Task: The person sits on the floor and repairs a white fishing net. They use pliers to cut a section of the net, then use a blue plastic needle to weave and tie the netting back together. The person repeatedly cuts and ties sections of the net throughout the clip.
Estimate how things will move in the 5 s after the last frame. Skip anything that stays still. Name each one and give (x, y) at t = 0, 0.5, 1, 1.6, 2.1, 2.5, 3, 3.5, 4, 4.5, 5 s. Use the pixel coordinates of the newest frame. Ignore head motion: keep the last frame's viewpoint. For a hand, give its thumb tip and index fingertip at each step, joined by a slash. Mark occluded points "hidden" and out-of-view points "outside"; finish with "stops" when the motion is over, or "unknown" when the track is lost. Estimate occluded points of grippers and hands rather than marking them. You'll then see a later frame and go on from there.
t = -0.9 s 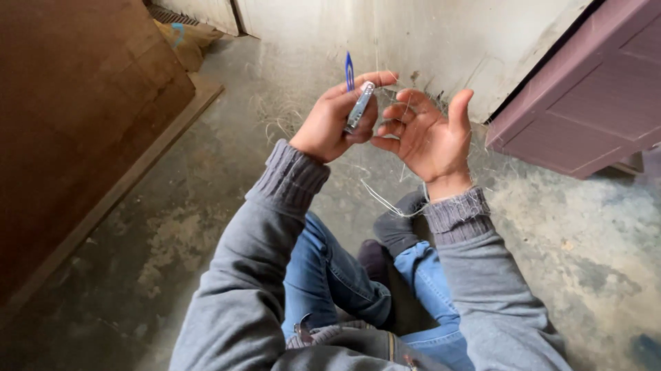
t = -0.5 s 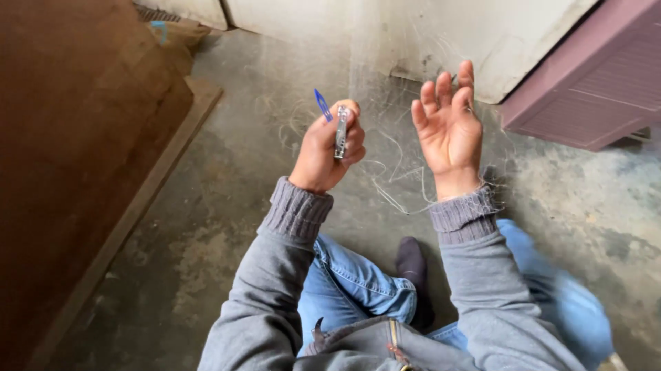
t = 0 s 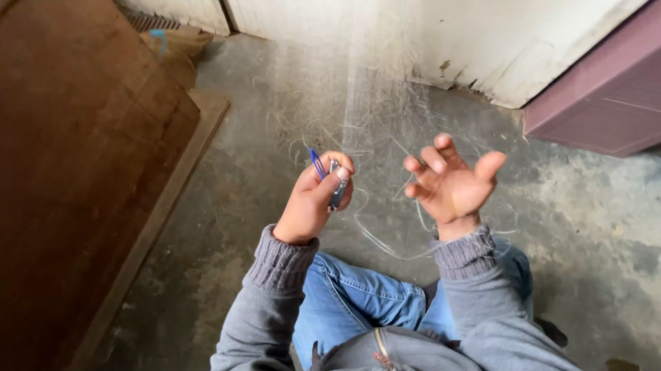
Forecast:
silver nail clipper: (337, 185) (384, 191) (412, 252) (448, 332) (441, 339) (454, 206) (485, 147) (463, 160) (447, 178) (478, 179) (488, 170)
blue plastic netting needle: (318, 165) (361, 175) (447, 327) (427, 331) (428, 335) (426, 232) (458, 154) (442, 173) (411, 186) (431, 191) (440, 182)
white fishing net: (362, 82) (410, 98) (435, 124) (443, 120) (463, 123) (474, 128) (483, 126) (480, 130) (471, 137) (487, 135) (484, 135)
left hand: (344, 170)/(349, 168) (388, 176)/(393, 162) (468, 333)/(469, 324) (444, 338)/(456, 327) (446, 348)/(448, 331) (454, 223)/(458, 215) (506, 153)/(498, 163) (492, 164)/(473, 165) (452, 190)/(447, 152) (498, 194)/(478, 164) (503, 184)/(481, 164)
right hand: (498, 155)/(445, 141) (533, 177)/(460, 162) (533, 175)/(474, 151) (495, 146)/(492, 141) (529, 157)/(499, 135) (522, 165)/(498, 152) (511, 173)/(490, 162) (516, 168)/(490, 155) (508, 171)/(483, 159) (513, 174)/(491, 163) (510, 177)/(490, 165)

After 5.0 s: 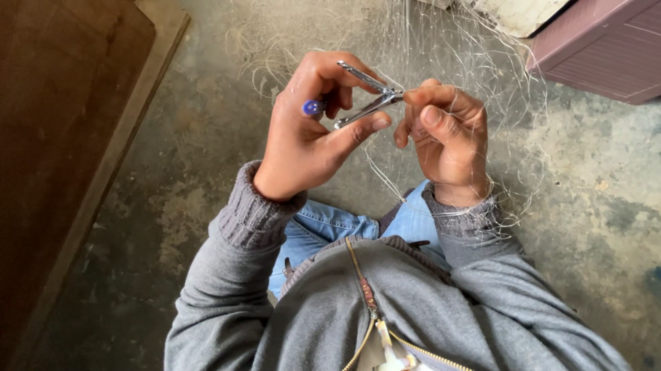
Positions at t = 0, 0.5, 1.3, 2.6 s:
silver nail clipper: (372, 96) (374, 96) (363, 100) (395, 104)
blue plastic netting needle: (313, 107) (318, 106) (317, 122) (366, 142)
white fishing net: (405, 57) (406, 58) (411, 59) (418, 55)
left hand: (388, 115)/(365, 87) (389, 115)/(367, 85) (381, 108)/(363, 90) (390, 106)/(392, 58)
right hand: (427, 113)/(411, 98) (424, 113)/(409, 103) (429, 127)/(414, 92) (413, 92)/(417, 89)

